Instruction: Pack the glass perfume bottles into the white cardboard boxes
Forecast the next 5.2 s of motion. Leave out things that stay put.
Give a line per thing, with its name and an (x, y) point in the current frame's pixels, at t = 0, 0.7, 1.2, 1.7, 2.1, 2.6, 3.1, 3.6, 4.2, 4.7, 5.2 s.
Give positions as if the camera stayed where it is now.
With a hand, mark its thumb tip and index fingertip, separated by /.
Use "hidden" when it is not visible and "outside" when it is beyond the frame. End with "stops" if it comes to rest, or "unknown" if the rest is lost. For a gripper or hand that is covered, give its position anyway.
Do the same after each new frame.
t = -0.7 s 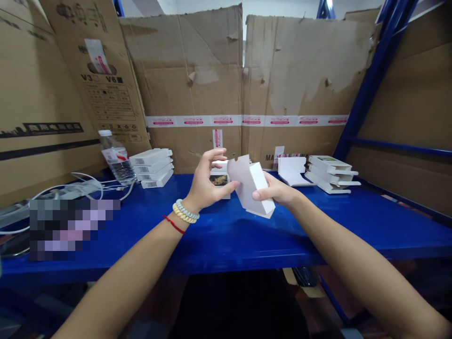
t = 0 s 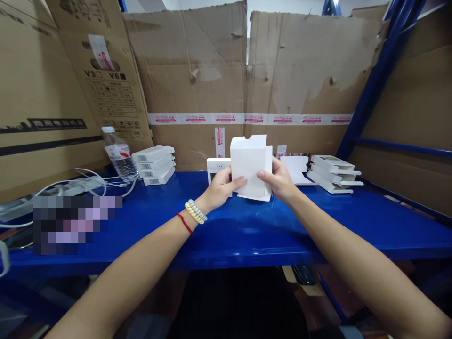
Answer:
white folded cardboard insert: (251, 169) (243, 161) (241, 161) (255, 165) (278, 154) (274, 155) (272, 157) (270, 157) (257, 165) (250, 171) (243, 172)
white perfume box with green picture: (218, 175) (218, 175) (218, 175) (218, 175) (219, 177) (233, 181) (241, 191) (243, 192) (239, 194) (236, 194) (231, 189)
left hand: (247, 176)/(248, 168) (236, 168)/(239, 163) (243, 170)/(234, 166) (259, 201)/(251, 164) (235, 174)/(205, 154) (236, 189)/(220, 156) (241, 202)/(240, 163) (242, 203)/(243, 164) (243, 202)/(241, 164) (248, 204)/(240, 162) (239, 201)/(233, 162)
right hand: (256, 172)/(252, 159) (256, 160)/(248, 151) (265, 156)/(248, 155) (241, 183)/(250, 154) (268, 157)/(276, 153) (276, 153)/(265, 155) (270, 163)/(259, 155) (260, 168)/(265, 150) (248, 175)/(257, 158) (246, 176)/(251, 163) (251, 178)/(252, 161)

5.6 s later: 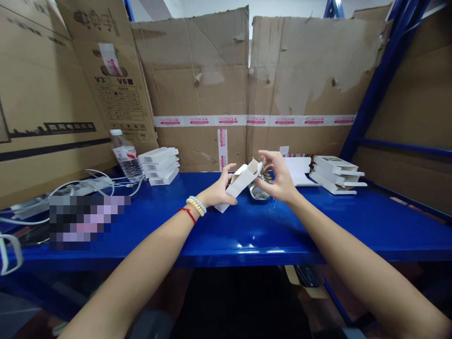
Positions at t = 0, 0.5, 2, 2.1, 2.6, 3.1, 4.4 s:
white perfume box with green picture: (232, 188) (230, 186) (222, 183) (222, 183) (219, 184) (218, 186) (219, 180)
left hand: (238, 202)/(237, 165) (234, 198)/(235, 164) (219, 177)/(215, 169) (218, 175)/(216, 170) (214, 171)/(215, 171) (208, 167)/(215, 171) unknown
right hand: (255, 179)/(257, 155) (249, 181)/(250, 174) (231, 179)/(219, 176) (232, 179)/(220, 175) (229, 180)/(219, 177) (229, 184)/(220, 177) (230, 182)/(226, 177)

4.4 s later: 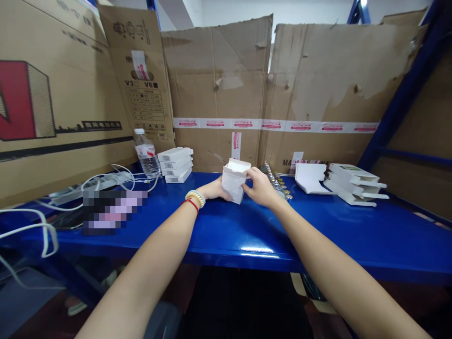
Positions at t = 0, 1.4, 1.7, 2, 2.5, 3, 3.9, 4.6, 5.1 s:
white perfume box with green picture: (234, 181) (200, 176) (185, 160) (170, 144) (177, 145) stops
white folded cardboard insert: (311, 178) (311, 178) (311, 178) (311, 178) (311, 178) (311, 178) (309, 176) (310, 174) (284, 149)
right hand: (244, 184)/(241, 179) (244, 180)/(243, 166) (240, 183)/(238, 168) (234, 190)/(230, 174) (233, 192)/(228, 176) (232, 194)/(227, 179) (305, 171)/(304, 171) (307, 184)/(310, 182) (287, 164)/(283, 170)

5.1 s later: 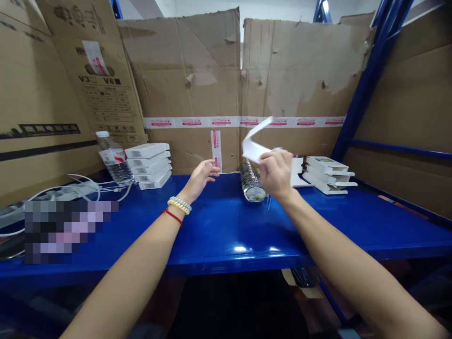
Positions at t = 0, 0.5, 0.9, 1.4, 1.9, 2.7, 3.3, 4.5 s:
white folded cardboard insert: (257, 147) (216, 162) (198, 174) (201, 180) (200, 183) (194, 179) stops
white perfume box with green picture: (328, 166) (328, 166) (325, 165) (321, 169) (284, 144) (227, 185) (233, 176) (229, 168)
left hand: (211, 162)/(217, 163) (213, 169)/(200, 152) (199, 182)/(184, 165) (199, 190)/(189, 171) (206, 184)/(194, 170) (232, 182)/(228, 171) (232, 185)/(227, 161) (224, 168)/(226, 163)
right hand: (262, 161)/(260, 168) (238, 180)/(237, 168) (318, 167)/(335, 166) (326, 170)/(326, 170) (313, 144)/(309, 143) (245, 172)/(254, 163) (240, 181)/(244, 175) (243, 175)/(245, 172)

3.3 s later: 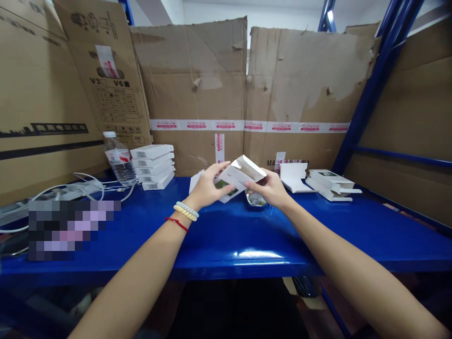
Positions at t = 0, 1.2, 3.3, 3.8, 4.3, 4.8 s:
white folded cardboard insert: (198, 180) (198, 180) (215, 193) (216, 202) (218, 200) (220, 185)
white perfume box with green picture: (238, 179) (234, 171) (187, 186) (182, 187) stops
left hand: (236, 188)/(232, 164) (228, 171)/(231, 166) (188, 180)/(181, 177) (219, 186)/(205, 188) (220, 188)/(211, 182) (215, 175)/(220, 177)
right hand: (245, 185)/(248, 179) (248, 178)/(249, 176) (219, 205)/(211, 194) (223, 207)/(222, 194) (230, 199)/(225, 180) (237, 181)/(230, 167)

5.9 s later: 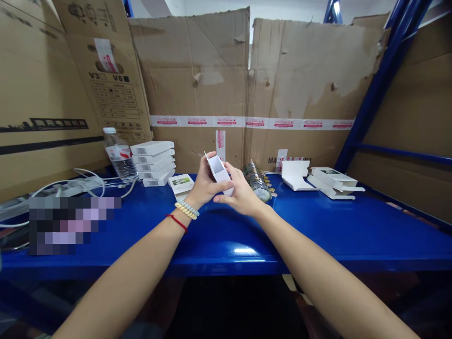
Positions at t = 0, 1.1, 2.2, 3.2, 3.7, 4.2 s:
white folded cardboard insert: (219, 173) (220, 169) (221, 172) (227, 182) (236, 186) (237, 185)
left hand: (234, 183)/(218, 155) (222, 172)/(212, 157) (225, 175)/(220, 168) (235, 209)/(234, 168) (245, 211)/(241, 167) (241, 208)/(242, 167)
right hand: (212, 199)/(220, 161) (226, 182)/(225, 170) (227, 187)/(228, 165) (219, 206)/(225, 168) (220, 202)/(220, 179) (218, 199)/(220, 169)

